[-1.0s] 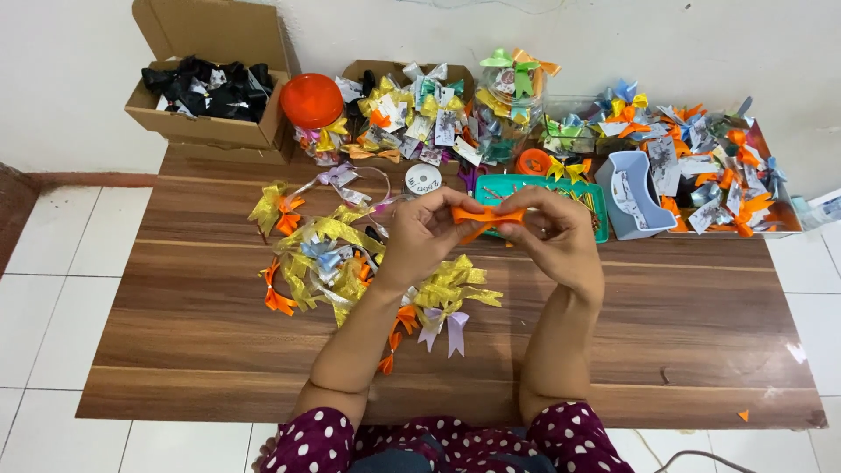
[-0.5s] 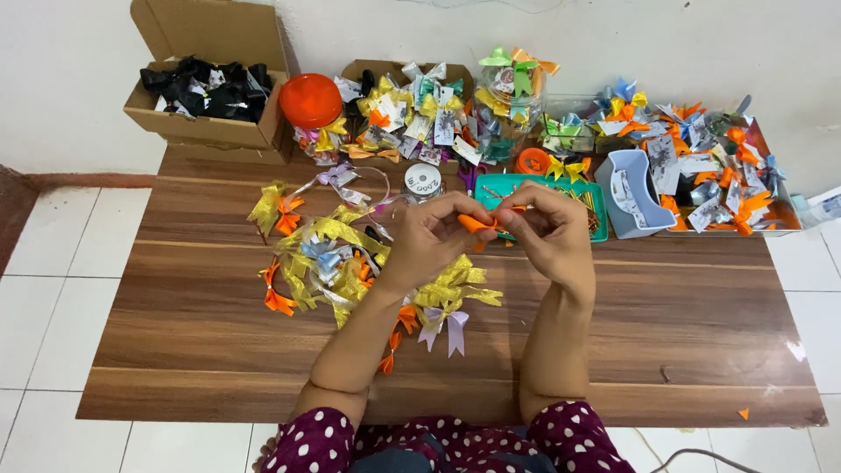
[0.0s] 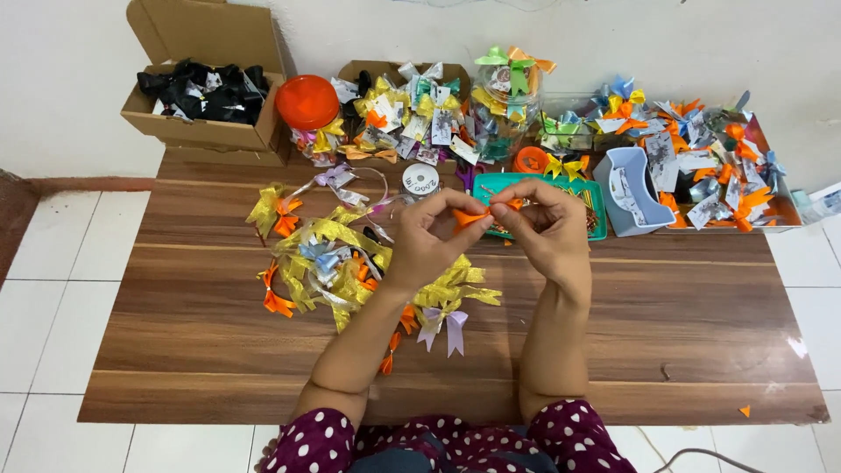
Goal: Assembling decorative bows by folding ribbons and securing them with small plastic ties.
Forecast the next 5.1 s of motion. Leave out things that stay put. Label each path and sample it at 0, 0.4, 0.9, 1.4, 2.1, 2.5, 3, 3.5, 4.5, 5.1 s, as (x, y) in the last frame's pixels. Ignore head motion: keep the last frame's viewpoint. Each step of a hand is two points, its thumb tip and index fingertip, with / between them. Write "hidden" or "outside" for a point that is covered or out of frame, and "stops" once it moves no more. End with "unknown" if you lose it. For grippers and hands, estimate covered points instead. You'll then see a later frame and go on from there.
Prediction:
orange ribbon bow: (482, 214) (488, 213) (483, 196) (477, 186) (493, 198) (488, 201) (478, 200) (479, 210) (485, 211) (468, 216)
left hand: (488, 226)/(484, 213) (487, 222)/(486, 215) (468, 206)/(463, 192) (462, 194)/(452, 187) (491, 213)/(479, 200) (495, 220)/(482, 211) (481, 217)/(467, 209) (485, 231)/(475, 223) (483, 227)/(474, 211) (488, 232)/(482, 205)
right hand: (493, 205)/(495, 193) (494, 200)/(496, 196) (512, 187)/(517, 154) (528, 195)/(529, 163) (502, 198)/(511, 209) (503, 186)/(514, 210) (477, 214)/(502, 199) (497, 198)/(495, 201) (495, 214)/(498, 228) (507, 199)/(493, 223)

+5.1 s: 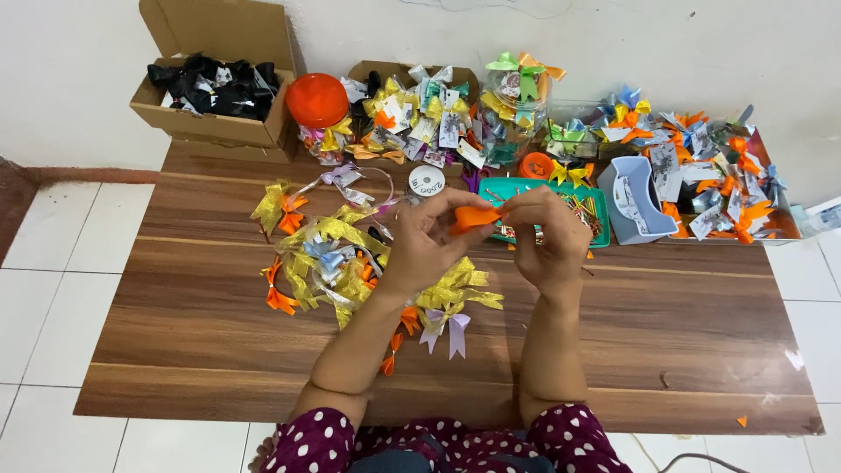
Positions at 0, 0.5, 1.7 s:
left hand: (495, 234)/(489, 207) (486, 217)/(484, 208) (491, 241)/(484, 234)
right hand: (515, 202)/(500, 225) (507, 205)/(506, 220) (501, 207)/(513, 196)

